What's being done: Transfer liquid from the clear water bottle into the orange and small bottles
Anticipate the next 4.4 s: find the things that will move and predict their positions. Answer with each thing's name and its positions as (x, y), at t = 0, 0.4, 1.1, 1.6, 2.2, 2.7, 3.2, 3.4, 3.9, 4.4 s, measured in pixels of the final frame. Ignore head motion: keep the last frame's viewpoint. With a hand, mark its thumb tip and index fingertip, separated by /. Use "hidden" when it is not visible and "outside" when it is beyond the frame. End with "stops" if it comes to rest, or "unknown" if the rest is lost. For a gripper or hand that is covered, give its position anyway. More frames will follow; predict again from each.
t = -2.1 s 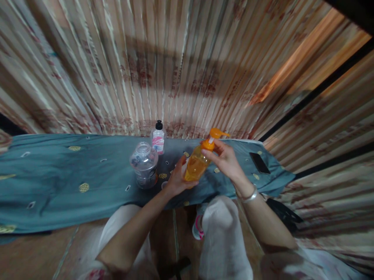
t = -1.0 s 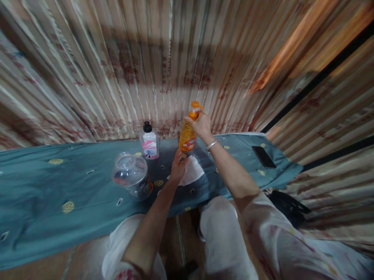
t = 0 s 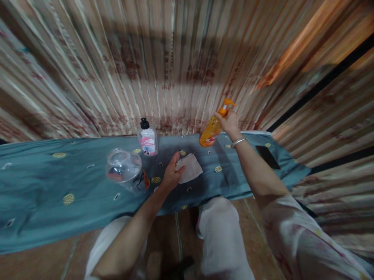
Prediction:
small clear bottle with pink label: (148, 142) (148, 142) (148, 142) (148, 142) (164, 141) (160, 207) (163, 217) (161, 222) (164, 225) (167, 223)
black pump cap: (144, 123) (144, 123) (144, 123) (144, 123) (173, 120) (163, 185) (168, 201) (165, 204) (174, 211) (180, 207)
left hand: (184, 166)/(180, 152) (175, 181)/(172, 167) (136, 193)/(135, 198) (123, 187)/(121, 183) (140, 206)/(142, 209) (166, 228)/(162, 191) (169, 232)/(167, 209) (164, 240)/(165, 217) (167, 242)/(166, 220) unknown
right hand: (213, 111)/(220, 112) (219, 122)/(232, 115) (167, 153)/(170, 145) (154, 153)/(164, 139) (159, 142)/(171, 140) (152, 224)/(160, 201) (162, 203)/(163, 196) (159, 207)/(159, 200) (167, 218)/(172, 200) (175, 211)/(179, 197)

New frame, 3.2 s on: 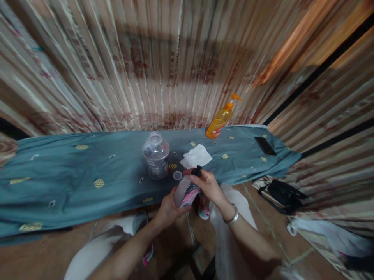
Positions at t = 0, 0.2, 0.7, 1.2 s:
black pump cap: (197, 171) (194, 175) (200, 180) (202, 179)
left hand: (190, 206)/(184, 190) (188, 212)/(183, 197) (189, 214)/(184, 199) unknown
right hand: (188, 176)/(184, 175) (186, 180)/(181, 179) (193, 188)/(192, 178) (197, 185)/(196, 178)

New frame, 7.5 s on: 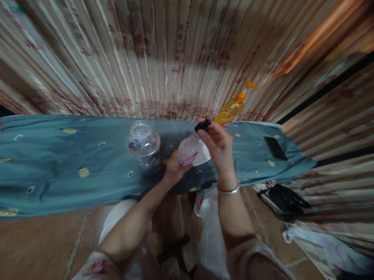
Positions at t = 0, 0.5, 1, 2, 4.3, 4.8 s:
small clear bottle with pink label: (188, 151) (193, 165) (193, 173) (195, 164) (200, 139) (200, 138)
black pump cap: (202, 126) (189, 145) (183, 148) (171, 154) stops
large clear water bottle with silver-orange label: (145, 149) (145, 149) (145, 149) (145, 149) (152, 127) (160, 127)
left hand: (192, 165)/(184, 151) (191, 178)/(185, 161) (189, 185)/(185, 166) (199, 180)/(189, 157) (159, 156)/(142, 144) (148, 149)/(147, 143)
right hand: (197, 131)/(197, 125) (188, 145)/(188, 141) unknown

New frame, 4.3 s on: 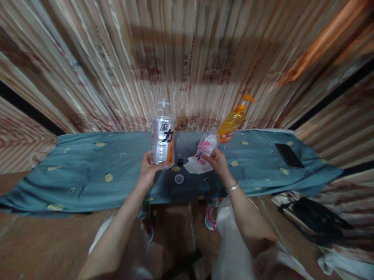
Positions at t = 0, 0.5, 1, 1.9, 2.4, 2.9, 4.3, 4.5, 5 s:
small clear bottle with pink label: (207, 147) (206, 147) (205, 146) (204, 146) (201, 146) stops
large clear water bottle with silver-orange label: (163, 138) (169, 138) (168, 142) (164, 148) (161, 148) (159, 148) (154, 148) stops
left hand: (168, 163)/(155, 152) (159, 157)/(159, 151) (152, 153)/(158, 151) (144, 150)/(151, 150) (141, 149)/(147, 149) (137, 147)/(142, 147) (131, 148)/(137, 146) (129, 148)/(134, 146) (130, 152)/(133, 152)

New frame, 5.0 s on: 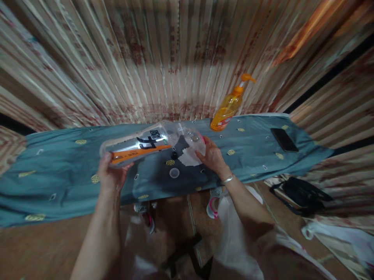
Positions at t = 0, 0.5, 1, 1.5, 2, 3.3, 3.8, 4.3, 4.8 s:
left hand: (111, 151)/(116, 150) (114, 152)/(114, 152) (117, 152)/(115, 140) (117, 150)/(116, 141) (112, 149)/(112, 138) (111, 150)/(109, 152) (115, 149)/(116, 143) stops

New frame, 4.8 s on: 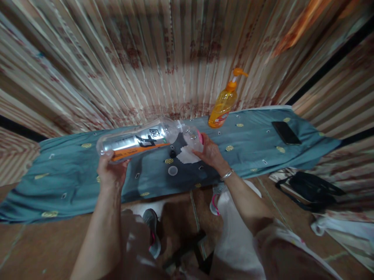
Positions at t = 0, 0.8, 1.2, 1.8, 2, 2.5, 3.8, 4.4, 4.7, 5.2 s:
left hand: (115, 151)/(113, 143) (114, 150)/(111, 140) (114, 149)/(112, 139) (117, 148)/(110, 137) (116, 148)/(108, 137) (117, 148)/(107, 134) (121, 153)/(104, 134) stops

